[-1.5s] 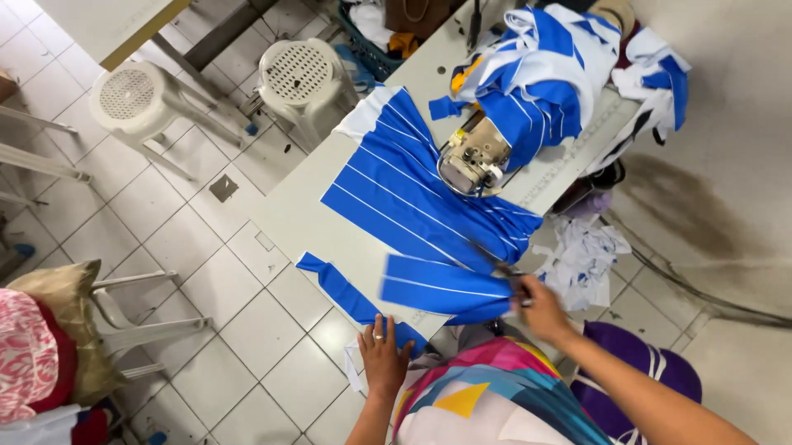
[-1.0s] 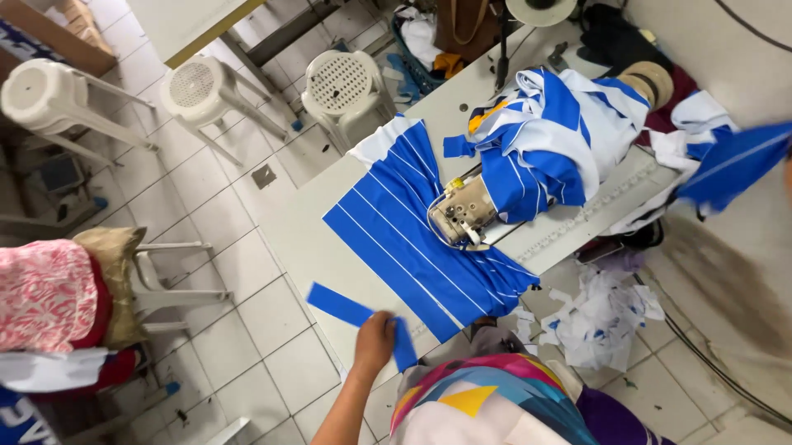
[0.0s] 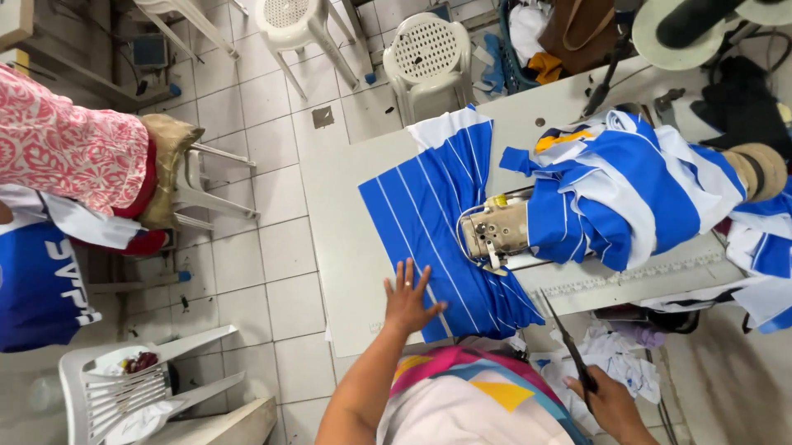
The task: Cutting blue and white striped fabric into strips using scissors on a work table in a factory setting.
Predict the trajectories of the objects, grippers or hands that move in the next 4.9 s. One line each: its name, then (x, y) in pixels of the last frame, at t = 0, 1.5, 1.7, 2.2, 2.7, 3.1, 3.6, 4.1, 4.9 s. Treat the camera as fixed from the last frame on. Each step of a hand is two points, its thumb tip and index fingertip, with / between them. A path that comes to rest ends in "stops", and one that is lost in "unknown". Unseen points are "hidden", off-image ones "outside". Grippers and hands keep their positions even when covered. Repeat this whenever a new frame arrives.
black scissors: (572, 350) hidden hidden hidden hidden (566, 308) (398, 336) (361, 295) (340, 243)
large blue fabric panel with white stripes: (433, 235) (426, 240) (432, 236) (432, 239) (417, 231) (410, 229) (410, 235) (408, 238) (405, 225)
narrow blue fabric strip: hidden (367, 289) (383, 285) (369, 293) (366, 287) (380, 283) (390, 278) (391, 273) (391, 257)
left hand: (443, 294)/(424, 258) (333, 325)/(323, 328) (359, 288)/(346, 257) (374, 232)/(362, 198) (347, 232)/(336, 201) (354, 323)/(350, 300) (348, 316)/(349, 291) (346, 327)/(351, 300) (345, 327)/(350, 301)
right hand: (567, 377)/(583, 388) (528, 315)/(543, 306) (546, 292)/(572, 285) (554, 274)/(567, 264) (571, 268)/(579, 263) (555, 322)/(567, 322) (405, 359)/(420, 374) (349, 317)/(368, 329) (334, 271)/(352, 281)

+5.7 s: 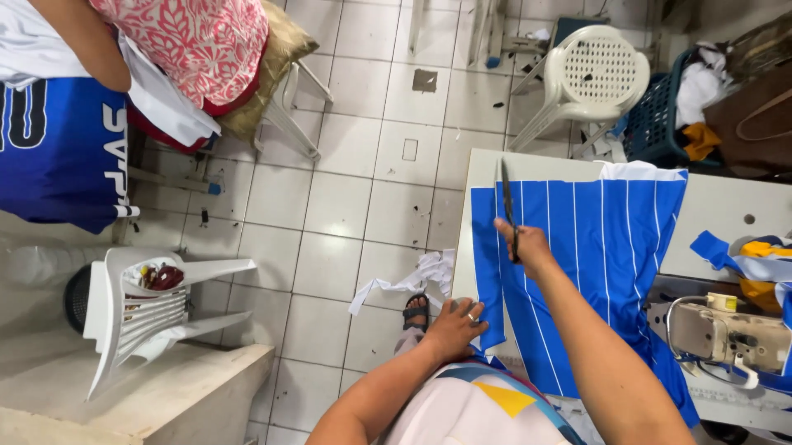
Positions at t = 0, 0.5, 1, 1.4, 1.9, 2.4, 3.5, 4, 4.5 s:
black scissors: (509, 213) (525, 332) outside outside (746, 393) hidden hidden hidden hidden
large blue fabric panel with white stripes: (588, 272) (580, 281) (676, 278) (676, 278) (626, 284) (583, 284) (774, 98) (669, 170) (591, 251)
narrow blue fabric strip: (486, 272) (473, 289) (536, 326) outside outside hidden hidden hidden hidden
left hand: (473, 351)/(487, 324) (465, 345)/(475, 335) (736, 441)/(734, 442) outside (630, 345)/(617, 335) (516, 307)/(487, 266) outside/(625, 2) (498, 229)/(492, 215) (493, 297)/(480, 290)
right hand: (495, 223)/(509, 244) (515, 360)/(542, 372) outside outside (730, 411)/(737, 414) (694, 398)/(693, 402) unknown

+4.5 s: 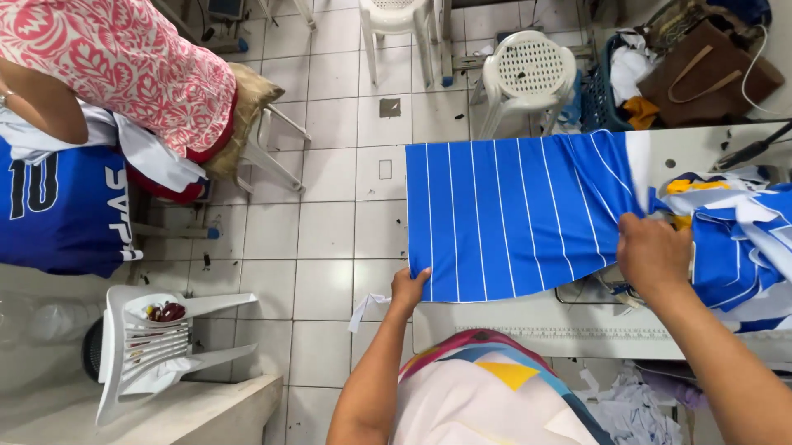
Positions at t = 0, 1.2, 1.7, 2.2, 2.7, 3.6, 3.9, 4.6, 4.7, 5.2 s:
black scissors: hidden hidden hidden (640, 341) (458, 403) (427, 346) (422, 317) (421, 266) (423, 256) (420, 226)
large blue fabric panel with white stripes: (520, 216) (497, 236) (505, 232) (505, 238) (506, 238) (504, 243) (508, 235) (515, 231) stops
left hand: (429, 266)/(424, 265) (423, 328)/(414, 328) (417, 343)/(408, 352) (393, 355)/(389, 343) (398, 367)/(412, 336) (392, 372)/(409, 341) (395, 371)/(410, 340) (399, 358)/(412, 334) (399, 356)/(411, 333) (403, 351)/(413, 334)
right hand: (627, 234)/(624, 233) (637, 324)/(634, 324) (682, 313)/(692, 312) (611, 348)/(617, 356) (458, 429)/outside (406, 368)/(420, 385) (401, 336)/(414, 355) (406, 279)/(422, 299) (407, 271)/(422, 289) (405, 243)/(422, 259)

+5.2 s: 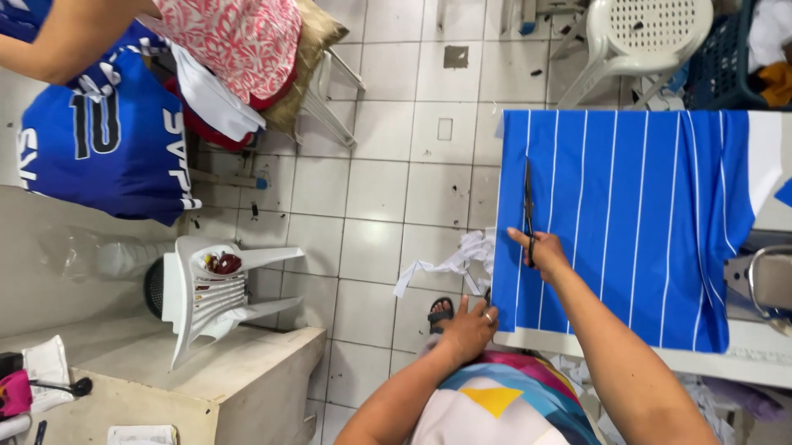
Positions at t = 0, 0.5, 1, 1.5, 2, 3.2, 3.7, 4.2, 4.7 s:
black scissors: (528, 210) (530, 199) (562, 403) (542, 363) (546, 337) (560, 237) (564, 199) (573, 240) (587, 400)
large blue fabric panel with white stripes: (625, 222) (628, 228) (618, 220) (608, 231) (617, 222) (625, 223) (621, 221) (620, 226) (610, 222)
left hand: (486, 340)/(497, 323) (480, 345)/(492, 326) (497, 345)/(523, 326) (494, 355)/(520, 331) (494, 357)/(521, 331) (496, 347)/(518, 333) (498, 351)/(518, 333) (504, 353)/(522, 327) (524, 354)/(547, 332)
right hand: (508, 229)/(524, 247) (515, 208)/(525, 233) (562, 426)/outside (519, 391)/(531, 407) (522, 354)/(535, 373) (541, 249)/(552, 270) (544, 210)/(557, 235) (570, 250)/(572, 277) (580, 421)/(584, 444)

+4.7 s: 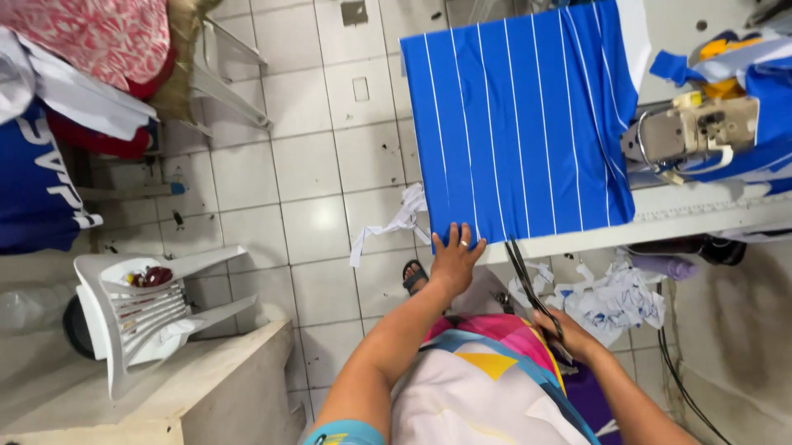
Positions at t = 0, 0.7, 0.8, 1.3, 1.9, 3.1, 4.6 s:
black scissors: (531, 293) (511, 263) (508, 243) (507, 216) (505, 169) (497, 97) (535, 234)
left hand: (468, 268)/(484, 242) (464, 275)/(483, 248) (464, 275)/(484, 248) (462, 274)/(484, 248) (464, 270)/(483, 248) (463, 271)/(480, 247) (492, 268)/(512, 238)
right hand: (528, 313)/(537, 333) (498, 286)/(510, 303) (492, 267)/(505, 286) (489, 236)/(505, 253) (490, 183)/(503, 204) (481, 121)/(499, 137) (517, 260)/(534, 274)

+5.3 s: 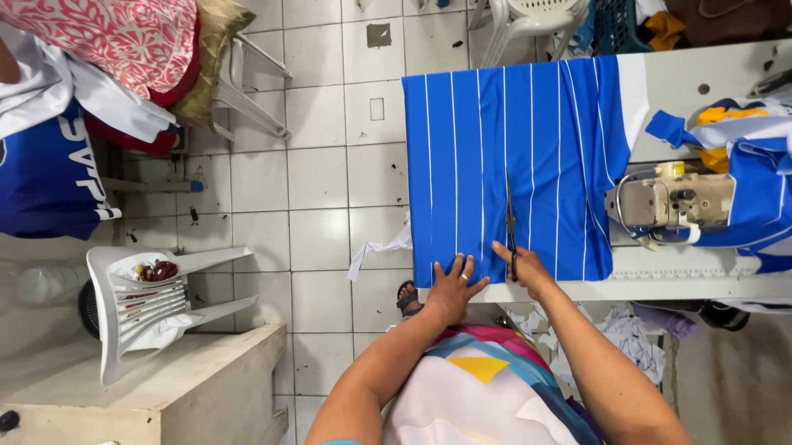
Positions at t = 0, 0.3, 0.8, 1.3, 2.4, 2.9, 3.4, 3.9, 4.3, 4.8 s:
black scissors: (510, 225) (508, 213) (509, 199) (513, 166) (526, 193) (579, 264) (560, 246) (572, 90) (560, 105) (511, 227)
large blue fabric panel with white stripes: (517, 171) (514, 166) (517, 162) (520, 162) (525, 161) (536, 169) (550, 162) (536, 149) (533, 147) (533, 164)
left hand: (463, 313)/(487, 279) (464, 308)/(485, 280) (465, 304)/(484, 281) (466, 304)/(484, 282) (474, 257)/(471, 218) (498, 296)/(504, 287) (482, 235)/(475, 198) (453, 219)/(448, 165) (516, 170)/(508, 149) (575, 247)/(580, 203)
right hand: (491, 244)/(503, 264) (489, 231)/(503, 252) (492, 213)/(503, 236) (495, 181)/(509, 202) (539, 225)/(551, 214) (602, 298)/(606, 285) (560, 270)/(570, 255) (559, 136)/(577, 121) (546, 147)/(560, 136) (503, 252)/(507, 248)

